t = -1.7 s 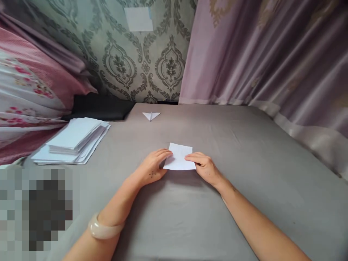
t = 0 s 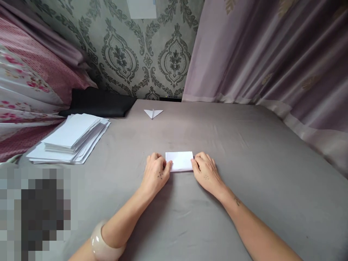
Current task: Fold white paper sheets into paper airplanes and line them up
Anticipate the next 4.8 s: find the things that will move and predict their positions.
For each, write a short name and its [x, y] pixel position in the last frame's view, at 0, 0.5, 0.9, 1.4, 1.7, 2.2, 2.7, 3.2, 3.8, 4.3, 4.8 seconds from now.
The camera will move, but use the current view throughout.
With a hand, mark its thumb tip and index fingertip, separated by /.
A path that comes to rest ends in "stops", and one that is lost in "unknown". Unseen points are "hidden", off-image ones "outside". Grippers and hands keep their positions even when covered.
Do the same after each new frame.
white paper sheet: [179, 161] [178, 161] [179, 161] [178, 161] [178, 161] [180, 161] [181, 162] [178, 163] [179, 164] [179, 162] [179, 154]
left hand: [170, 162]/[166, 169] [168, 160]/[166, 168] [168, 160]/[165, 169] [168, 160]/[165, 169] [168, 160]/[165, 169] [166, 161]/[174, 157] [170, 166]/[175, 166] [165, 172]/[176, 163] [164, 171]/[174, 165] [161, 161]/[164, 162] [171, 155]/[167, 150]
right hand: [193, 160]/[193, 165] [191, 159]/[195, 167] [191, 159]/[196, 167] [190, 159]/[196, 167] [191, 159]/[195, 167] [189, 161]/[182, 159] [186, 178]/[177, 167] [182, 185]/[172, 170] [195, 181]/[187, 169] [200, 167]/[194, 161] [186, 156]/[185, 155]

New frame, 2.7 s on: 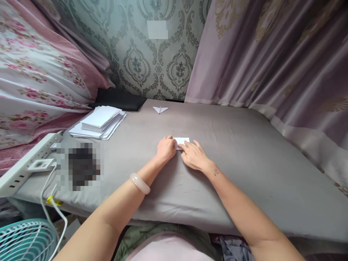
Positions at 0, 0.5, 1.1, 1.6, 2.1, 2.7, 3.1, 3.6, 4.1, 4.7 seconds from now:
white paper sheet: [181, 142] [179, 143] [179, 144] [179, 143] [180, 136] [181, 136] [181, 137] [180, 133] [176, 137] [174, 138]
left hand: [173, 145]/[177, 147] [169, 149]/[177, 144] [168, 148]/[176, 145] [166, 141]/[168, 143] [174, 135]/[171, 135] [173, 135]/[171, 135] [174, 137]/[172, 137] [173, 142]/[177, 137] [167, 138]/[172, 138] [167, 148]/[174, 147]
right hand: [185, 152]/[178, 146] [181, 157]/[174, 148] [191, 155]/[185, 149] [195, 147]/[191, 144] [185, 136]/[185, 138] [189, 137]/[189, 139] [188, 138]/[189, 141] [190, 138]/[190, 127] [185, 143]/[180, 143] [184, 146]/[178, 143]

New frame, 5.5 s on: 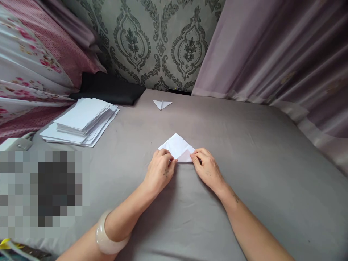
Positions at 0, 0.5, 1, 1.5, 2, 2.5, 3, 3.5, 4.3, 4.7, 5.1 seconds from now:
white paper sheet: [178, 149] [177, 149] [177, 149] [178, 149] [177, 149] [180, 148] [183, 149] [183, 150] [182, 151] [183, 155] [184, 156]
left hand: [175, 160]/[174, 165] [174, 159]/[173, 164] [174, 159]/[173, 165] [172, 160]/[170, 162] [168, 161]/[180, 154] [168, 162]/[181, 158] [169, 161]/[181, 157] [168, 160]/[181, 157] [167, 147]/[162, 149] [176, 161]/[173, 152] [170, 173]/[179, 161]
right hand: [192, 155]/[192, 162] [191, 155]/[194, 160] [191, 154]/[195, 160] [191, 154]/[194, 160] [190, 155]/[194, 160] [193, 156]/[200, 161] [174, 174]/[177, 160] [179, 174]/[183, 160] [190, 166]/[193, 164] [194, 159]/[190, 154] [194, 159]/[188, 158]

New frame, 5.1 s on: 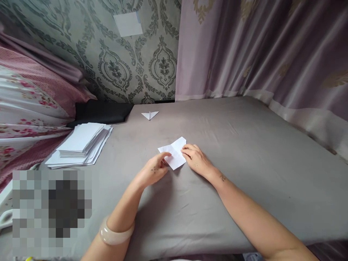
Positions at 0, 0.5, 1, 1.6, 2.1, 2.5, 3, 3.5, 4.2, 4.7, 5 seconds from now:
white paper sheet: [175, 153] [176, 150] [177, 149] [179, 148] stops
left hand: [164, 169]/[171, 158] [174, 164]/[182, 164] [179, 160]/[181, 162] [175, 154]/[174, 159] [175, 154]/[173, 156] [176, 154]/[173, 156] [171, 153]/[170, 149] [171, 152]/[169, 149] [171, 154]/[178, 153] stops
right hand: [184, 154]/[179, 154] [184, 156]/[181, 156] [193, 163]/[184, 163] [196, 162]/[184, 164] [196, 163]/[185, 164] [196, 162]/[182, 159] [194, 163]/[183, 161] [195, 163]/[183, 162] [194, 163]/[186, 164] [182, 165]/[176, 156] [185, 167]/[181, 160]

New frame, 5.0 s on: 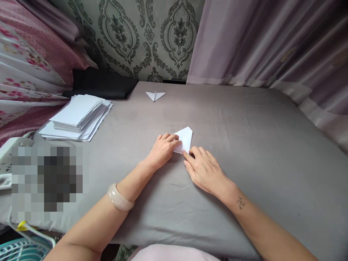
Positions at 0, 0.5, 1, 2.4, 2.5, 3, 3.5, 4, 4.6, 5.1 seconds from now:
left hand: [174, 144]/[181, 144] [174, 143]/[182, 144] [173, 143]/[173, 140] [175, 154]/[169, 143] [173, 149]/[171, 143] [172, 155]/[181, 154] [176, 156]/[182, 158] [178, 155]/[180, 155] [178, 152]/[178, 153] [175, 152]/[175, 153]
right hand: [186, 162]/[183, 153] [186, 149]/[180, 149] [183, 149]/[176, 145] [182, 151]/[178, 148] [181, 155]/[177, 153] unknown

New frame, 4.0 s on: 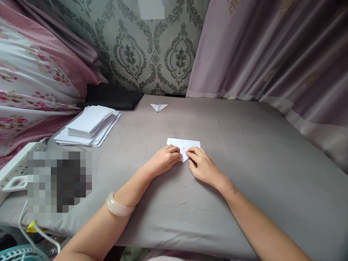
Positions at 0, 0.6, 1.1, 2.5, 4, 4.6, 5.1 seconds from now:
left hand: [181, 159]/[182, 159] [181, 156]/[181, 157] [178, 156]/[177, 158] [178, 156]/[177, 159] [175, 163]/[182, 159] [179, 158]/[179, 161] [180, 161]/[180, 160]
right hand: [192, 160]/[183, 156] [189, 157]/[184, 158] [188, 156]/[186, 159] [186, 156]/[188, 161] [194, 164]/[184, 155] [196, 162]/[188, 161] [189, 160]/[184, 157]

